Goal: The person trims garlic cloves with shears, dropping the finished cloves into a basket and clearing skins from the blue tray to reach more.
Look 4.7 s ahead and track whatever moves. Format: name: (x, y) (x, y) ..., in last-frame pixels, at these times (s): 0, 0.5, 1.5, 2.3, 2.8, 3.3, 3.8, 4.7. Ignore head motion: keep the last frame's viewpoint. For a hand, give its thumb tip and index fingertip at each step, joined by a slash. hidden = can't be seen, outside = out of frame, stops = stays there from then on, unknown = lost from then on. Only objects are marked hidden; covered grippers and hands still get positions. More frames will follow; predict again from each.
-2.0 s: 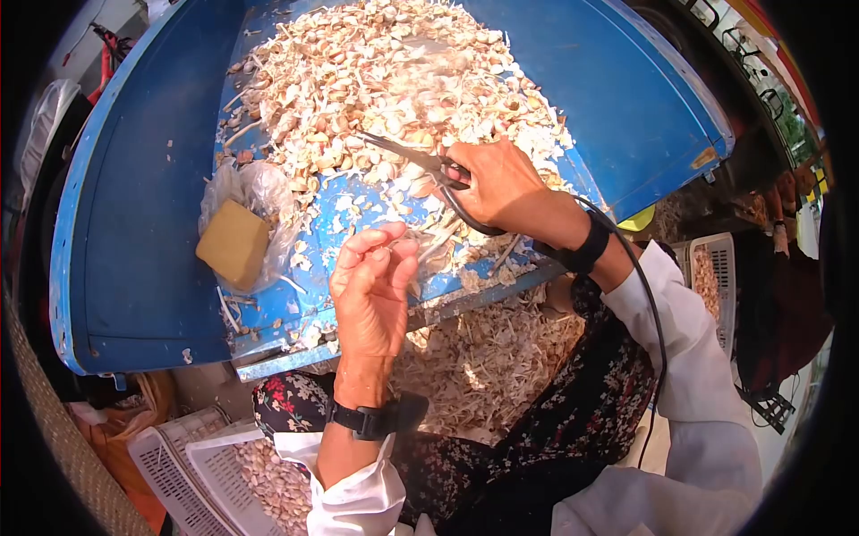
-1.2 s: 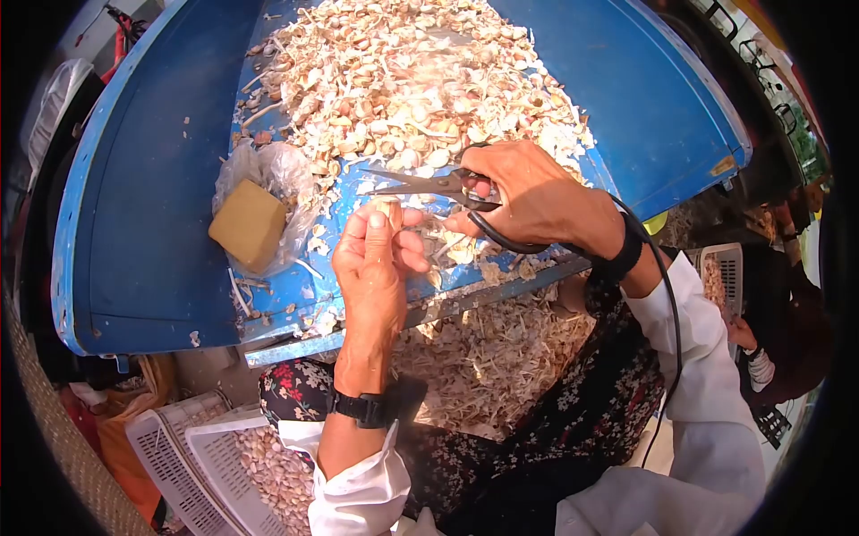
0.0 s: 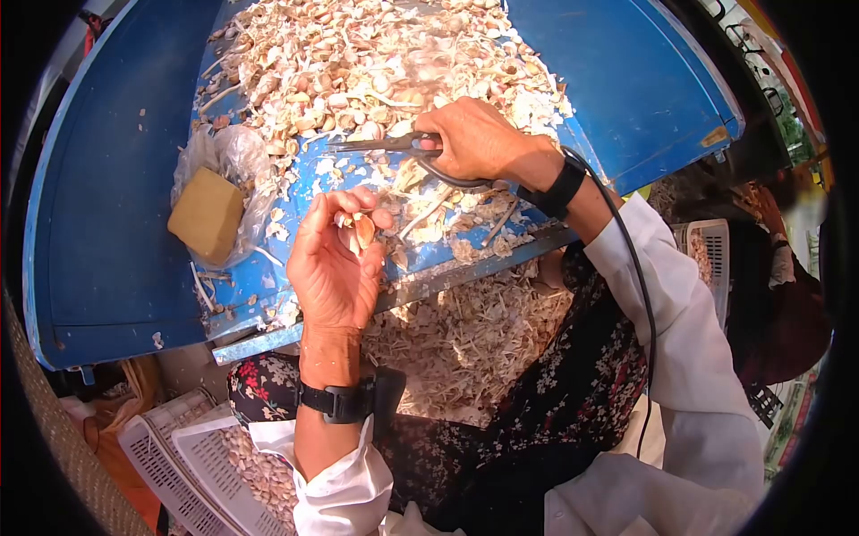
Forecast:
black-handled metal shears: (403, 143) (377, 154) (424, 145) (421, 114) (447, 181) (428, 125) (376, 112) (361, 106)
handful of garlic cloves: (360, 230) (329, 239) (371, 247) (391, 232) (346, 242) (328, 255) (330, 248) (334, 238)
pale garlic clove: hidden hidden hidden (413, 181) (372, 193) (347, 206) hidden hidden
left hand: (315, 194)/(345, 195) (304, 194)/(322, 185) (369, 191)/(377, 175) (424, 190)/(408, 159) (381, 203)/(380, 189) (359, 218)/(359, 189) (349, 190)/(365, 196) (302, 181)/(325, 194)
right hand: (441, 148)/(442, 146) (403, 166)/(413, 152) (463, 141)/(459, 133) (415, 166)/(419, 165) (467, 226)/(490, 171) (419, 150)/(440, 134) (381, 128)/(402, 119) (369, 126)/(386, 117)

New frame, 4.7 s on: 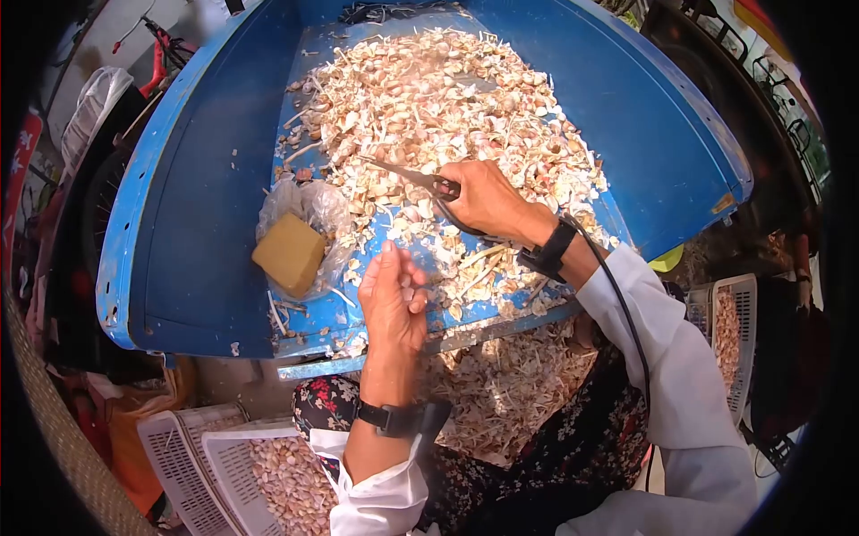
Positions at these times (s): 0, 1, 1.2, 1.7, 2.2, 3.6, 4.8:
black-handled metal shears: (432, 184) (485, 234) (490, 257) (491, 186) (456, 174) (462, 260) (371, 203)
handful of garlic cloves: (407, 289) hidden hidden (431, 312) (425, 292) (419, 288) hidden
yellowish garlic clove: hidden (428, 258) (426, 255) (421, 267) (423, 281) hidden hidden
left hand: (385, 242)/(402, 254) (426, 260)/(435, 247) (423, 260)/(430, 247) (410, 274)/(418, 246) (399, 253)/(423, 249) (391, 261)/(397, 246) (263, 467)/(256, 462)
right hand: (438, 201)/(452, 195) (485, 271)/(518, 239) (496, 282)/(527, 256) (488, 214)/(502, 207) (469, 191)/(470, 178) (467, 286)/(495, 256) (398, 204)/(397, 198)

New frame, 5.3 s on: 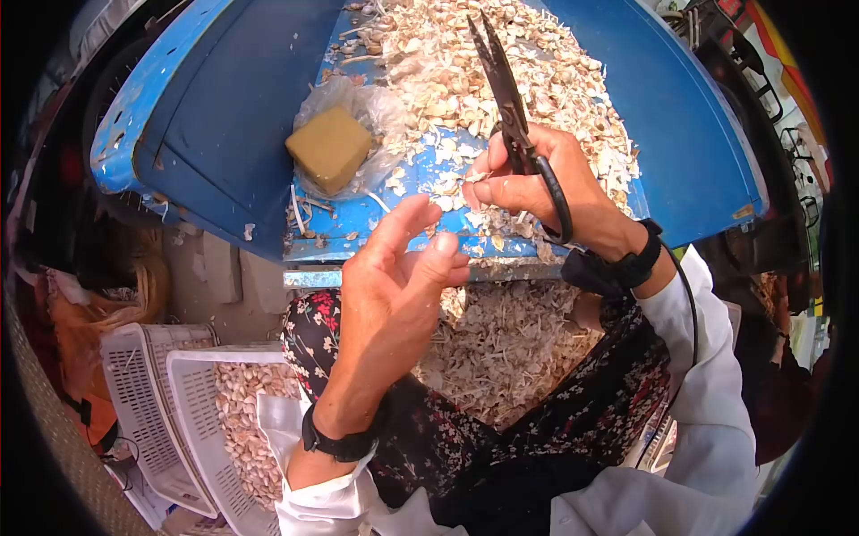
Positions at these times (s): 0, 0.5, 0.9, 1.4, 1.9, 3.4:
black-handled metal shears: (515, 131) (531, 195) (507, 176) (416, 126) (417, 169) (620, 215)
small garlic clove: (475, 177) (472, 186) (444, 176) (395, 211) hidden hidden
left hand: (446, 230)/(429, 200) (478, 187)/(469, 172) (448, 179)/(442, 165) (359, 178)/(387, 179) (376, 177)/(396, 176) (585, 259)/(592, 257)
right hand: (478, 184)/(490, 173) (537, 216)/(556, 192) (494, 198)/(526, 202) (450, 132)/(454, 129) (438, 180)/(445, 172) (613, 235)/(618, 232)

